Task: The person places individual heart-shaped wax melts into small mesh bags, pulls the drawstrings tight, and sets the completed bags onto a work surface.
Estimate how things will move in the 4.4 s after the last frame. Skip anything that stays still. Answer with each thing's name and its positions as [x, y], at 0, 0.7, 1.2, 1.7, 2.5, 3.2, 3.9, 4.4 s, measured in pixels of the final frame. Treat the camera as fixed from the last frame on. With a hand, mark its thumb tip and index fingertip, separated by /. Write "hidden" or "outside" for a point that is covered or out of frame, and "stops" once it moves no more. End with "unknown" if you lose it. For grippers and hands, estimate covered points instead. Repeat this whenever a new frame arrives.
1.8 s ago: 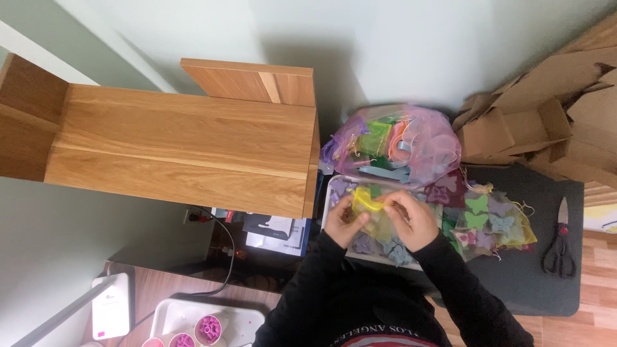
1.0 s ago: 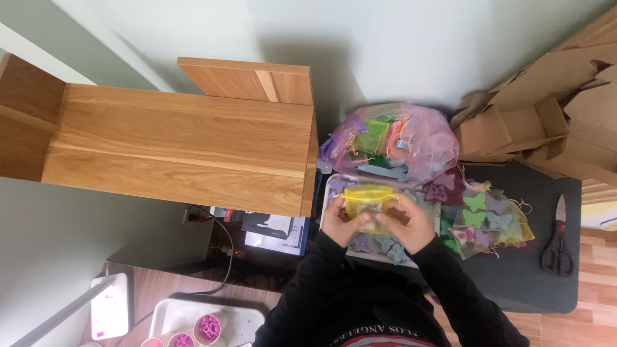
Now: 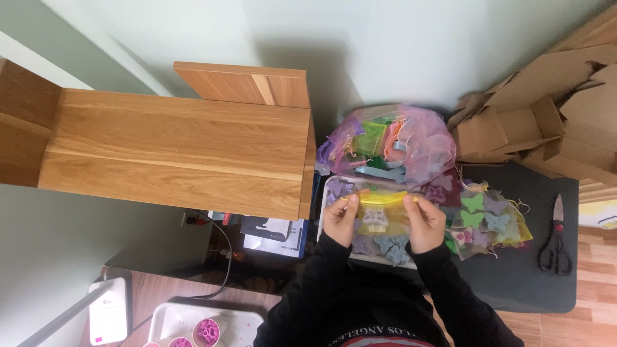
yellow mesh bag with cream and pink butterfly melt: [380, 213] [379, 213] [393, 233] [412, 228] [507, 212] [488, 207] [498, 210] [498, 210]
left hand: [356, 197]/[367, 193] [335, 186]/[347, 190] [361, 179]/[372, 187] [383, 171]/[394, 173] [448, 220]/[439, 209] [457, 222]/[449, 208] [383, 179]/[377, 163] [351, 159]/[340, 145]
right hand: [407, 201]/[402, 196] [439, 198]/[428, 199] [404, 232]/[399, 203] [401, 244]/[400, 219] [508, 210]/[513, 196] [512, 204]/[507, 189] [402, 185]/[395, 174] [356, 156]/[349, 143]

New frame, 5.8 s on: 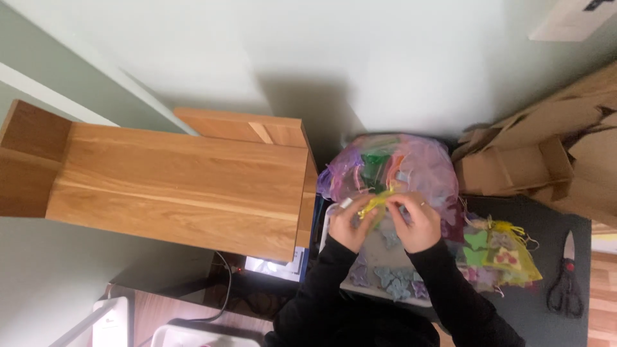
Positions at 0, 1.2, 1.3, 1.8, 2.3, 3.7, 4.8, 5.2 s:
yellow mesh drawstring bag: [376, 208] [363, 270] [362, 275] [363, 273] [361, 256] [373, 260] [377, 271] [376, 270]
light blue butterfly wax melt: hidden hidden hidden hidden hidden [382, 254] [376, 278] [378, 278]
left hand: [375, 212]/[370, 195] [367, 283]/[361, 258] [363, 280]/[356, 263] [373, 298]/[368, 254] [373, 273]/[356, 225] [382, 272]/[369, 223] [380, 262]/[372, 224] [372, 248]/[366, 224]
right hand: [391, 203]/[393, 198] [382, 287]/[374, 279] [383, 284]/[375, 276] [373, 295]/[365, 288] [396, 257]/[390, 245] [386, 266]/[379, 243] [384, 258]/[379, 245] [383, 268]/[381, 258]

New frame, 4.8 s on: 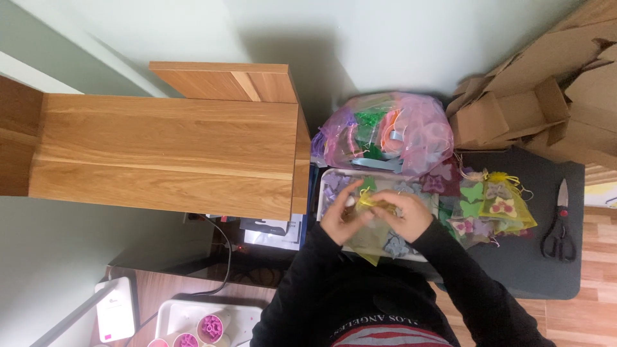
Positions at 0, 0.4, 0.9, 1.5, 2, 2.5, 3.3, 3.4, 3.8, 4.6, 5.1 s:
yellow mesh drawstring bag: [368, 225] [367, 224] [364, 215] [351, 204] [341, 208] [328, 200] [331, 199] [333, 199] [349, 203] [358, 216] [363, 210]
light blue butterfly wax melt: [367, 232] [369, 232] [366, 225] hidden hidden [334, 213] [337, 214] hidden hidden hidden hidden
lavender butterfly wax melt: hidden hidden hidden hidden hidden [355, 212] [359, 209] [364, 205] [380, 180] hidden hidden
left hand: [371, 217]/[362, 181] [363, 204]/[356, 181] [358, 202]/[351, 181] [367, 222]/[355, 185] [347, 222]/[340, 204] [334, 209]/[323, 190] [338, 206]/[322, 188] [340, 209]/[327, 189] [354, 217]/[343, 193] [365, 233]/[365, 207] [366, 222]/[366, 203]
right hand: [375, 211]/[369, 200] [374, 221]/[372, 213] [378, 215]/[376, 209] [355, 206]/[340, 201] [372, 178]/[365, 171] [362, 219]/[355, 204] [357, 219]/[358, 201] [362, 213]/[364, 197] [379, 192]/[381, 174] [369, 217]/[364, 203] [371, 226]/[369, 203]

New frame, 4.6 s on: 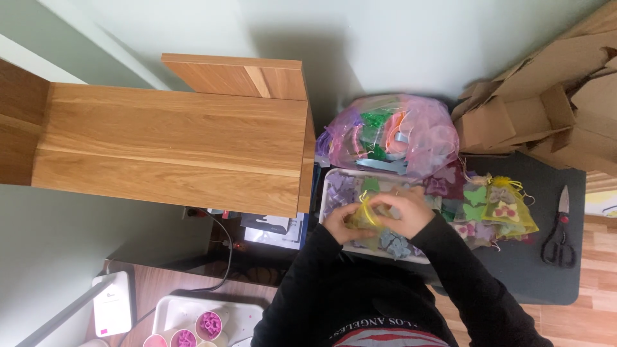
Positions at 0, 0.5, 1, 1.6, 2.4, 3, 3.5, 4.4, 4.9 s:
yellow mesh drawstring bag: [364, 219] [370, 213] [375, 217] [374, 218] [372, 215] [370, 214] [386, 215] [465, 216] [506, 179]
lavender butterfly wax melt: hidden hidden hidden hidden [368, 213] [363, 214] [381, 211] [455, 211] [494, 176]
left hand: [371, 237]/[371, 211] [372, 225]/[372, 206] [378, 235]/[369, 196] [380, 234]/[371, 206] [359, 200]/[363, 191] [337, 187]/[351, 189] [343, 180]/[357, 187] [419, 163]/[431, 170] [443, 168]/[446, 164]
right hand: [376, 220]/[372, 207] [379, 230]/[378, 207] [380, 228]/[379, 209] [376, 224]/[376, 210] [399, 201]/[401, 200] [414, 197]/[415, 199] [449, 197]/[442, 199] [467, 227]/[468, 207] [530, 176]/[528, 168]

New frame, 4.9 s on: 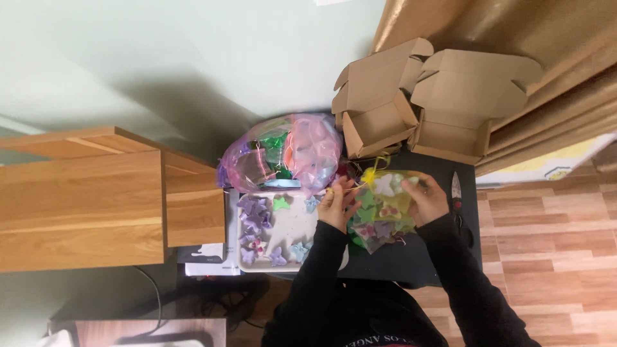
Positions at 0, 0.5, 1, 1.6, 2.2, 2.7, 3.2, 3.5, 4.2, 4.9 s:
yellow mesh drawstring bag: [391, 188] [384, 171] stops
pink mesh drawstring bag: hidden hidden hidden hidden [261, 174] [263, 177] [282, 195] [285, 224] [275, 228] [278, 245]
lavender butterfly wax melt: [385, 185] [378, 171] stops
left hand: [337, 186]/[345, 180] [392, 221]/[378, 193] [387, 218]/[377, 193] [302, 193]/[295, 183] [260, 185]/[248, 165] [260, 189]/[253, 173] [281, 220]/[279, 218] [280, 230]/[282, 228] [274, 234]/[271, 238] [287, 253]/[275, 225]
right hand: [408, 183]/[411, 173] [393, 165]/[406, 162] [394, 167]/[399, 163] [325, 196]/[323, 186] [263, 169]/[260, 154] [272, 171]/[275, 169] [294, 199]/[297, 191] [290, 219]/[296, 206] [298, 236]/[289, 234] [286, 249]/[282, 240]

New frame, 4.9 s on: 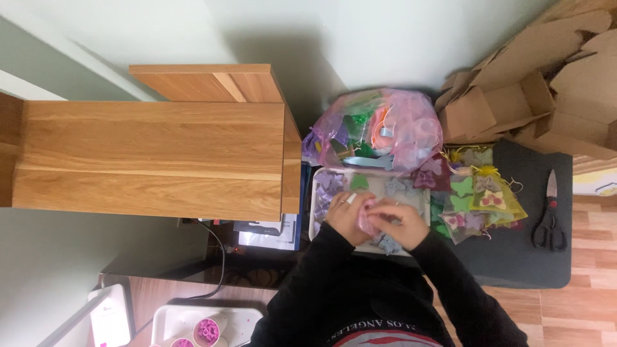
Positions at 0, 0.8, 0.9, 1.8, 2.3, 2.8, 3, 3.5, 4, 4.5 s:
pink mesh drawstring bag: [366, 218] [352, 210] [350, 210] [357, 206] [355, 206] [364, 207] [365, 207] [370, 216] stops
light blue butterfly wax melt: hidden [377, 224] [382, 216] [361, 203] [362, 208] [363, 214] [362, 213] [363, 221] [365, 228] [363, 224]
left hand: [377, 227]/[371, 195] [366, 219]/[349, 184] [362, 219]/[346, 184] [365, 211]/[357, 178] [364, 203]/[353, 182] [363, 204]/[358, 179] [363, 200]/[354, 176] [367, 209]/[352, 177] [374, 218]/[364, 183] [374, 211]/[363, 182]
right hand: [373, 223]/[368, 214] [372, 231]/[378, 217] [370, 225]/[379, 214] [363, 202]/[375, 195] [358, 210]/[356, 206] [378, 192]/[378, 190] [380, 193]/[378, 196] [392, 194]/[379, 192] [390, 207]/[378, 200] [379, 226]/[374, 205]

